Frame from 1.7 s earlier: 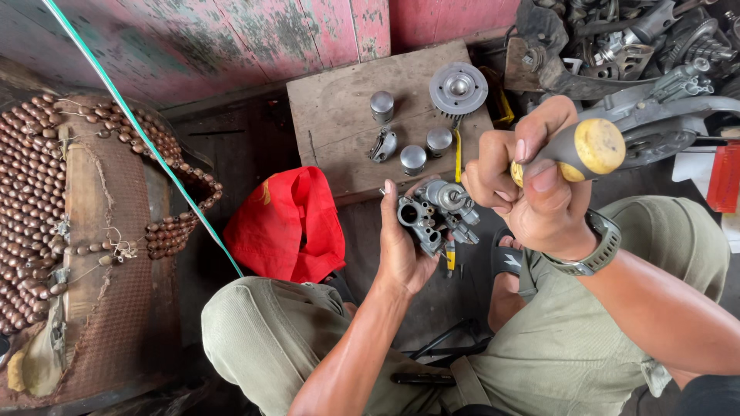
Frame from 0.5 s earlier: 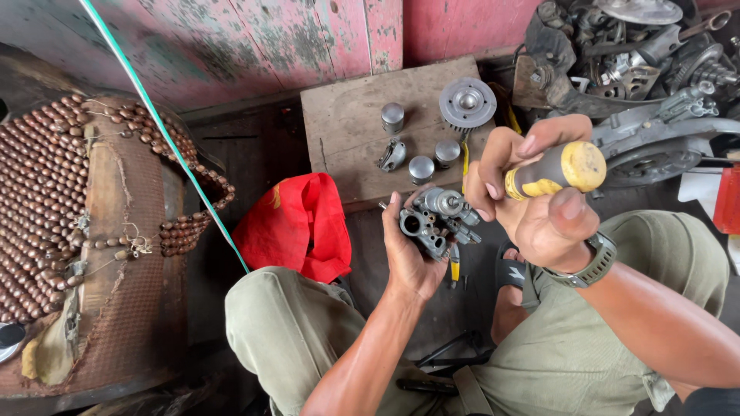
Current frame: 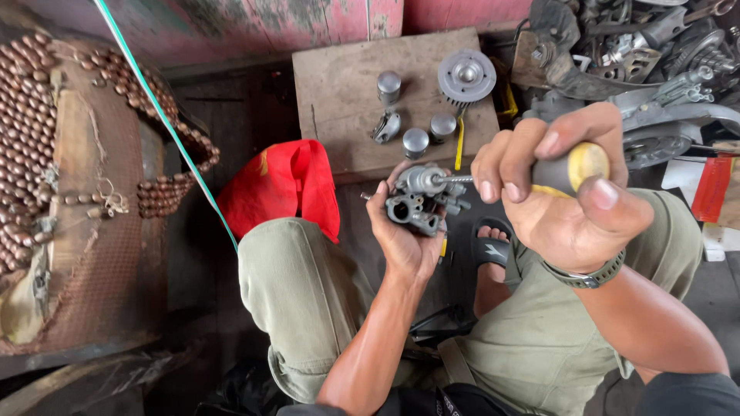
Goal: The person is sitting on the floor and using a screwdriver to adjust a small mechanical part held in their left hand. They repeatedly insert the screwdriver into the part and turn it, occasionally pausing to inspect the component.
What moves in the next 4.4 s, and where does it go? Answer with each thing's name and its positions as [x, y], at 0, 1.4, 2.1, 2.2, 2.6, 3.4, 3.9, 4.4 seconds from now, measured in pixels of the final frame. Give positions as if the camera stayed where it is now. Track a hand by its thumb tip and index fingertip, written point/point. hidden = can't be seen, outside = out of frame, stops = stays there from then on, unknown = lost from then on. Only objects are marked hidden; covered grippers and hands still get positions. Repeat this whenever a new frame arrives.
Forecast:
grey metal carburetor: [424, 201] [440, 204] [417, 206] [417, 206] [432, 208] [428, 209] [430, 208] [422, 210]
yellow and grey screwdriver: [548, 174] [538, 191] [480, 165] [482, 167] [519, 191] [479, 161] [471, 165] [471, 171]
small round metal cap: [430, 180] [456, 187] [426, 186] [426, 188] [444, 189] [434, 188] [437, 190] [429, 190]
small slotted metal screw: [436, 180] [446, 183] [416, 185] [415, 189] [422, 187] [435, 184] [430, 185] [424, 190]
left hand: [380, 185]/[411, 163] [399, 190]/[429, 169] [378, 193]/[401, 174] [379, 195]/[402, 176] [396, 189]/[418, 175] [392, 195]/[419, 179] [394, 197]/[413, 185] [386, 199]/[410, 185]
right hand: [587, 186]/[556, 156] [566, 199]/[525, 188] [501, 159]/[489, 148] [501, 152]/[488, 156] [511, 195]/[495, 205] [463, 179]/[485, 130] [465, 173]/[473, 134] [482, 183]/[476, 141]

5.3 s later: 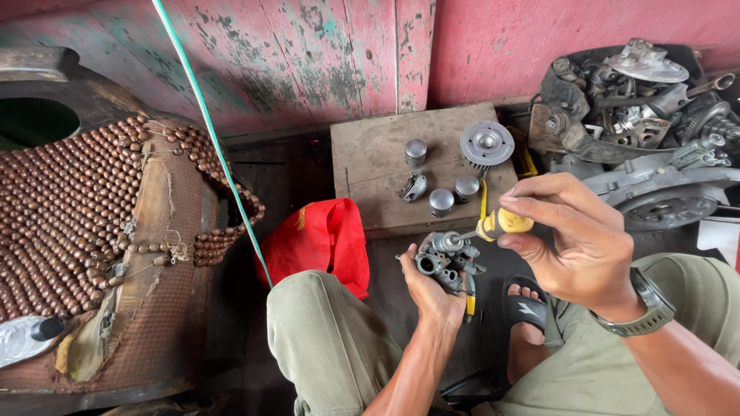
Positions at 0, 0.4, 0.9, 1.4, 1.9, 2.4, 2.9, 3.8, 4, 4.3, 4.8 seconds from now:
grey metal carburetor: [447, 260] [449, 260] [455, 260] [454, 260] [460, 258] [462, 257] [465, 260] stops
yellow and grey screwdriver: [497, 224] [497, 229] [504, 229] [507, 225] [521, 222] [529, 218] [527, 211] [527, 207] [532, 210] [537, 211] [541, 223]
small round metal cap: [452, 242] [455, 241] [461, 242] [462, 242] [469, 240] [471, 241] [474, 242] [480, 243] [479, 243] [484, 243] [478, 241]
small slotted metal screw: [456, 239] [458, 241] [467, 242] [468, 243] [479, 236] stops
left hand: [413, 249]/[435, 235] [416, 247]/[438, 235] [420, 247]/[445, 234] [421, 246]/[445, 233] [426, 242]/[451, 228] [428, 240]/[455, 228] [431, 239]/[458, 231] [437, 237]/[464, 230] [436, 237]/[464, 230] [435, 238]/[463, 228] [432, 238]/[459, 228]
right hand: [501, 236]/[509, 204] [492, 241]/[503, 207] [500, 245]/[515, 207] [513, 237]/[516, 209] [533, 243]/[532, 193] [532, 234]/[561, 182] [501, 242]/[551, 169] [509, 225]/[511, 227] [492, 231]/[504, 225] [505, 227]/[511, 226] [494, 234]/[507, 221]

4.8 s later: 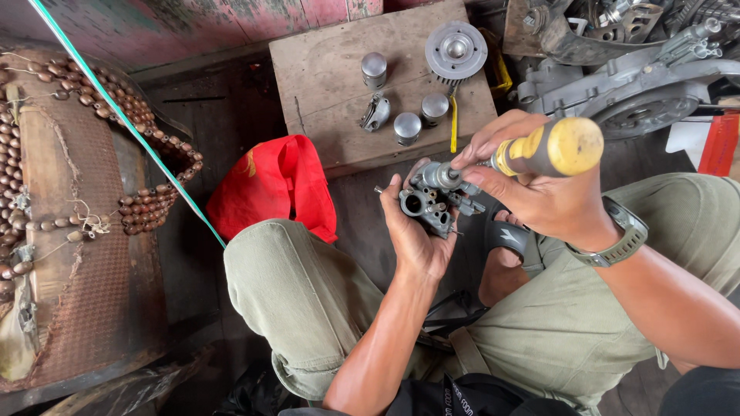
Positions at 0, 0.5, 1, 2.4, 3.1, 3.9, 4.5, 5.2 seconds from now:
yellow and grey screwdriver: [524, 155] [523, 141] [521, 152] [548, 100] [449, 149] stops
left hand: [396, 178]/[426, 162] [397, 178]/[429, 163] [397, 178]/[429, 163] [395, 176]/[427, 160] [397, 171]/[420, 169] [396, 176]/[420, 173] stops
right hand: [467, 173]/[482, 155] [475, 164]/[470, 159] [476, 169]/[476, 153] [520, 140]/[502, 136] [448, 186]/[467, 177] [449, 185]/[458, 166] [453, 184]/[463, 176] [453, 186]/[467, 181]

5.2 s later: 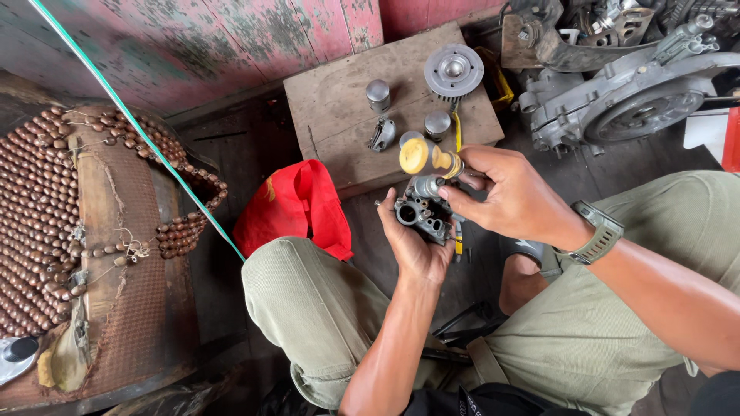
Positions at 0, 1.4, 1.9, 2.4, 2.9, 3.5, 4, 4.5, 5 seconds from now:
grey metal carburetor: [424, 211] [388, 229] [390, 229] [392, 226] [394, 224] [394, 224] [399, 221] [393, 216] [356, 235]
yellow and grey screwdriver: [441, 162] [389, 182] [392, 183] [394, 188] [395, 178] [396, 179] [405, 179] [446, 100] [400, 129]
small round metal cap: [435, 185] [395, 202] [398, 202] [399, 202] [401, 197] [401, 199] [405, 196] [395, 191] [350, 214]
small slotted metal screw: [439, 183] [396, 205] [400, 204] [402, 201] [405, 199] [405, 197] [407, 197] hidden hidden
left hand: [397, 190]/[418, 188] [356, 207]/[378, 208] [361, 207]/[381, 210] [364, 204]/[382, 208] [366, 204]/[385, 206] [364, 201]/[383, 208] [370, 198]/[388, 205] [357, 203]/[380, 183] [313, 230]/[342, 206]
right hand: [445, 193]/[457, 187] [392, 215]/[397, 203] [399, 216]/[399, 198] [404, 212]/[411, 206] [406, 216]/[403, 186] [407, 214]/[402, 186] [414, 208]/[411, 183] [436, 130]/[472, 139] [401, 146]/[411, 145]

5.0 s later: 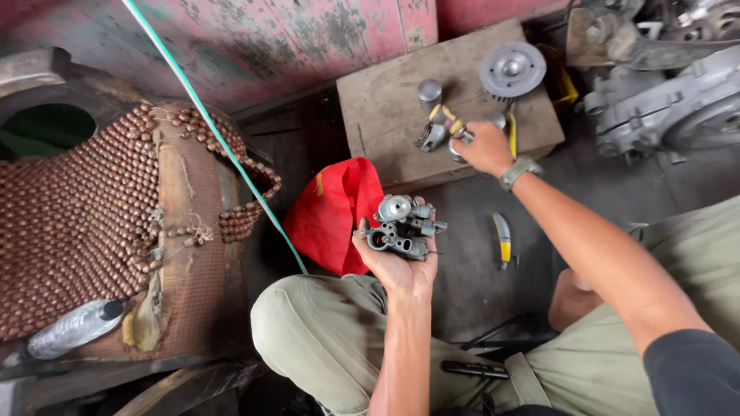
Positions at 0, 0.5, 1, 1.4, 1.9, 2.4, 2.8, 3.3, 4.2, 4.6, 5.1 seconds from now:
grey metal carburetor: [401, 229] [396, 258] [399, 254] [405, 247] [409, 238] [412, 238] [417, 239] [433, 256] [441, 236] [435, 239] [436, 234]
yellow and grey screwdriver: [453, 125] [428, 155] [427, 154] [432, 148] [434, 113] [464, 81] [490, 97] [555, 131] [510, 180] [482, 212] [507, 190]
small round metal cap: [397, 208] [397, 241] [401, 235] [408, 225] [411, 212] [417, 210] [431, 211] [453, 228] [465, 217] [467, 207] [469, 194]
left hand: [360, 221]/[390, 199] [356, 245]/[383, 228] [360, 240]/[388, 224] [364, 232]/[394, 217] [358, 224]/[396, 211] [369, 236]/[404, 199] [369, 236]/[415, 202] [383, 235]/[431, 217] [398, 220]/[447, 198] [397, 218]/[442, 198] [388, 217]/[435, 193]
right hand: [453, 143]/[463, 142] [438, 164]/[440, 154] [438, 163]/[441, 151] [438, 162]/[441, 147] [434, 139]/[436, 131] [463, 105]/[463, 87] [490, 125]/[486, 107] [557, 165]/[533, 143] [480, 223]/[511, 202] [462, 234]/[470, 208] [489, 203]/[487, 198]

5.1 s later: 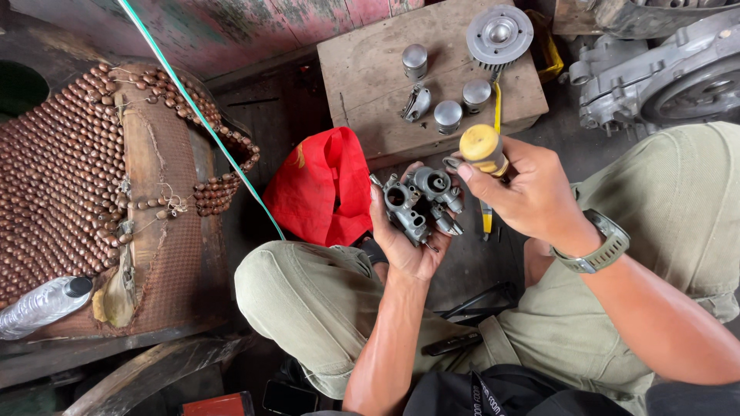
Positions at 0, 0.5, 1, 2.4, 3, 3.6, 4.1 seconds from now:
grey metal carburetor: [419, 206] [402, 200] [360, 211] [382, 208] [413, 208] [431, 202] [439, 195]
yellow and grey screwdriver: [489, 157] [510, 99] [425, 131] [453, 30] [536, 57] [543, 65] [553, 70]
small round metal cap: [452, 164] [475, 116] [417, 146] [407, 139] stops
left hand: [370, 189]/[418, 164] [351, 189]/[399, 162] [310, 209]/[355, 171] [330, 201]/[380, 167] [363, 192]/[420, 163] [381, 183]/[430, 162] [389, 174]/[443, 152]
right hand: [471, 171]/[470, 166] [479, 111]/[482, 118] [419, 143]/[426, 142] [430, 44]/[423, 53] [534, 68]/[493, 63] [538, 78]/[504, 53] [544, 78]/[512, 59]

